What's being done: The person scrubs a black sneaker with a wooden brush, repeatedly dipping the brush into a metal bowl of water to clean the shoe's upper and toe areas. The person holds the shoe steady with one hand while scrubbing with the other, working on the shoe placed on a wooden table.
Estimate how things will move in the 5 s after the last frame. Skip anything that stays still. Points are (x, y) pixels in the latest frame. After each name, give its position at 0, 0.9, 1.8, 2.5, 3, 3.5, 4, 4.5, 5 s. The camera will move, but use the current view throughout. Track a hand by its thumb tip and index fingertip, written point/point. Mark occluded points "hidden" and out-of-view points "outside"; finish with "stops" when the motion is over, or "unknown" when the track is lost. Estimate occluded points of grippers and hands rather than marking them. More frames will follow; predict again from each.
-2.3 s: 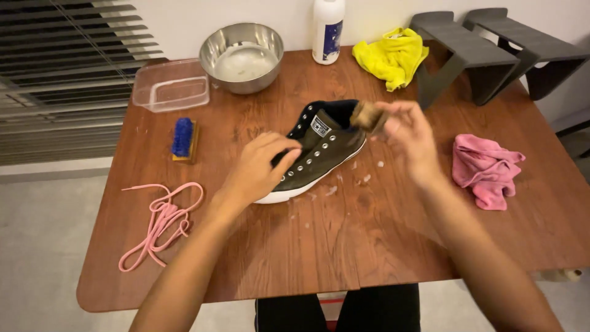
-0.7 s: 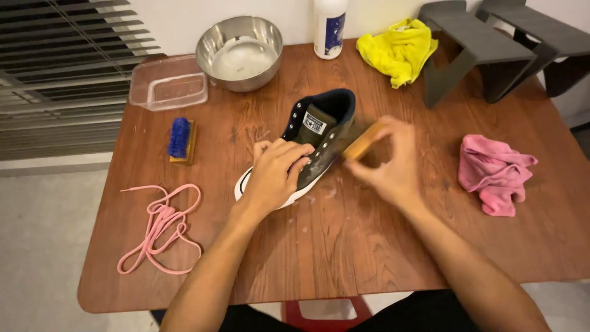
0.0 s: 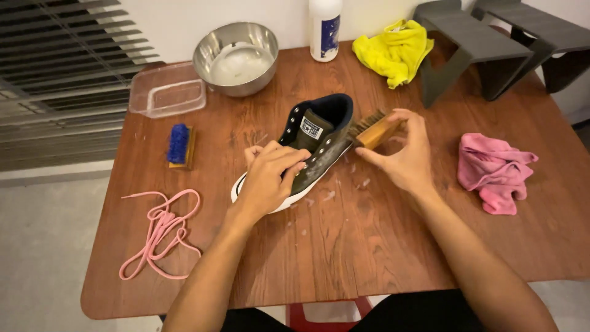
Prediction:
black high-top sneaker: (302, 152) (303, 155) (301, 154) (295, 157) (291, 160) (284, 160) (288, 158) (286, 155) (283, 158)
wooden brush with brown bristles: (372, 131) (362, 143) (347, 139) (339, 152) (322, 166) (272, 202) (284, 194) (294, 173) (321, 147)
left hand: (303, 166)/(311, 156) (294, 167)/(300, 162) (292, 164)/(304, 165) (278, 150)/(283, 164) (265, 137)/(280, 160) (241, 124)/(265, 144) (259, 136)/(271, 152) (248, 132)/(265, 150) (250, 133)/(261, 152)
right hand: (358, 153)/(391, 120) (345, 166)/(374, 133) (327, 168)/(355, 140) (325, 179)/(346, 147) (305, 190)/(329, 155) (260, 232)/(273, 191) (277, 224)/(286, 188) (284, 197)/(289, 165) (310, 173)/(325, 144)

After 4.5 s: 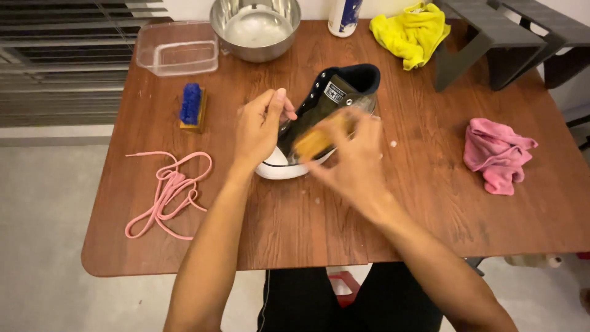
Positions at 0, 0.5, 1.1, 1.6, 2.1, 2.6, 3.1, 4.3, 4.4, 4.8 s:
black high-top sneaker: (316, 118) (314, 120) (328, 117) (328, 115) (329, 114) (322, 114) (325, 116) (333, 115) stops
wooden brush with brown bristles: (321, 137) (350, 114) (364, 124) (373, 103) (359, 107) (334, 129) (361, 101) (388, 108) (401, 98) (339, 143)
left hand: (282, 90)/(294, 111) (285, 90)/(291, 113) (311, 111)/(302, 116) (311, 110)/(309, 117) (319, 117)/(318, 95) (315, 118)/(316, 110) (319, 121)/(320, 114) (315, 124)/(325, 121) stops
right hand: (306, 162)/(319, 128) (333, 141)/(356, 110) (349, 155)/(372, 129) (355, 129)/(389, 96) (342, 137)/(378, 108) (331, 160)/(341, 134) (347, 126)/(377, 121) (371, 133)/(402, 124) (383, 121)/(416, 112) (329, 177)/(352, 149)

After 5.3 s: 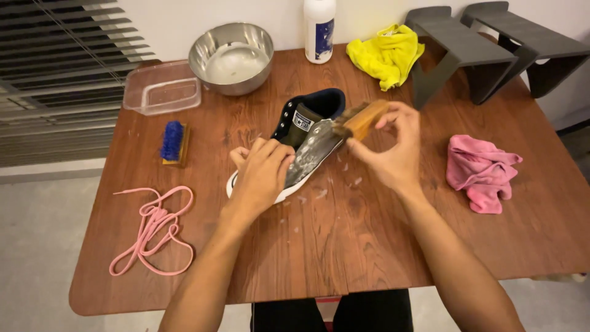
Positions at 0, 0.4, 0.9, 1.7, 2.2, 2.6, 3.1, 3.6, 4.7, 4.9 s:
black high-top sneaker: (297, 145) (294, 152) (290, 159) (287, 159) (287, 161) (288, 164) (288, 163) (291, 162) (284, 169) (294, 174)
wooden brush with brown bristles: (362, 120) (373, 122) (349, 145) (358, 127) (346, 133) (344, 126) (340, 121) (355, 126) (330, 151) (330, 155)
left hand: (291, 158)/(292, 158) (281, 163)/(280, 166) (273, 172)/(270, 171) (273, 173)/(271, 172) (284, 171)/(280, 174) (288, 173)/(283, 173) (287, 173)/(284, 173) (284, 173)/(283, 174) (257, 179)/(257, 182) (278, 191)/(271, 197)
right hand: (348, 141)/(382, 128) (361, 147)/(391, 129) (345, 179)/(370, 146) (342, 154)/(384, 136) (333, 162)/(372, 144) (335, 160)/(369, 140) (333, 158)/(380, 136) (343, 148)/(378, 126) (325, 180)/(351, 160) (336, 185)/(351, 160)

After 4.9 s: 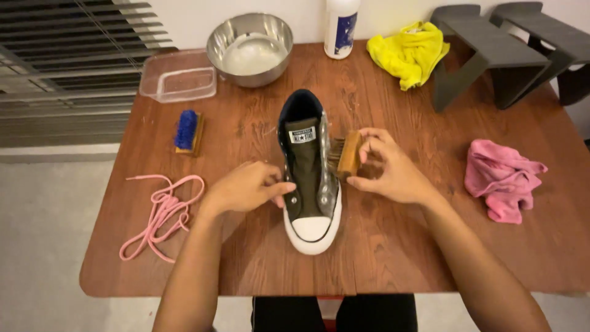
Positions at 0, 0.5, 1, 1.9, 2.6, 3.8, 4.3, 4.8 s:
black high-top sneaker: (308, 172) (316, 176) (318, 174) (302, 179) (313, 158) stops
wooden brush with brown bristles: (345, 154) (352, 152) (355, 147) (324, 159) (339, 140) (317, 134) stops
left hand: (291, 188)/(283, 193) (289, 152)/(282, 146) (304, 130)/(312, 126) (279, 163)/(286, 127) (293, 146)/(293, 128) (288, 134)/(296, 134) (280, 135)/(283, 138) (279, 140)/(279, 140)
right hand: (349, 185)/(367, 161) (357, 178)/(373, 145) (356, 181)/(384, 142) (331, 196)/(328, 123) (353, 174)/(339, 113) (347, 151)/(300, 115) (341, 161)/(300, 110) (340, 160)/(305, 106)

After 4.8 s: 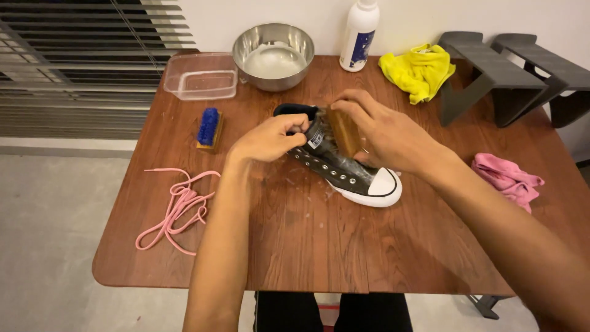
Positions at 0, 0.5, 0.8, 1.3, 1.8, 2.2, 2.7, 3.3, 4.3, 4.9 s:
wooden brush with brown bristles: (342, 131) (338, 127) (340, 132) (335, 149) (351, 158) (330, 142) (333, 140) (342, 127) (377, 174) (355, 160)
left hand: (302, 140)/(301, 140) (300, 145)/(302, 143) (303, 144)/(310, 140) (304, 136)/(317, 131) (302, 136)/(315, 126) (305, 136)/(319, 126) (312, 126)/(323, 128) (304, 140)/(317, 131) (300, 142)/(305, 141) (303, 141)/(308, 139)
right hand: (363, 161)/(336, 107) (359, 153)/(330, 104) (362, 153)/(330, 109) (362, 161)/(325, 140) (358, 165)/(329, 151) (359, 160)/(316, 142) (359, 157)/(320, 127) (358, 159)/(333, 97) (414, 188)/(372, 167) (383, 189)/(338, 144)

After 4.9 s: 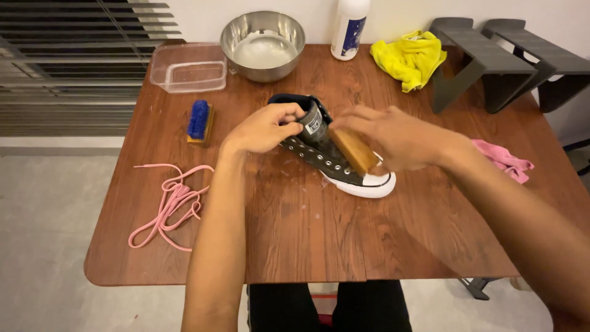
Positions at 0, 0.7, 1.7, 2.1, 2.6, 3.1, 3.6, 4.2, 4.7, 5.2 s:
wooden brush with brown bristles: (351, 149) (357, 155) (360, 156) (346, 126) (339, 128) (334, 129) (335, 132) (337, 131) (333, 143) (324, 120)
left hand: (297, 132)/(303, 130) (294, 146)/(309, 128) (300, 131)/(297, 131) (300, 135)/(296, 128) (298, 139)/(297, 134) (294, 147)/(296, 137) (293, 143)/(294, 136) (305, 139)/(311, 129) (295, 131)/(309, 118) (295, 133)/(312, 110)
right hand: (380, 178)/(333, 134) (383, 178)/(339, 136) (389, 163)/(350, 154) (363, 161)/(340, 95) (358, 162)/(331, 103) (353, 163)/(323, 103) (356, 160)/(320, 106) (359, 158)/(320, 109) (363, 164)/(321, 132) (338, 150)/(320, 96)

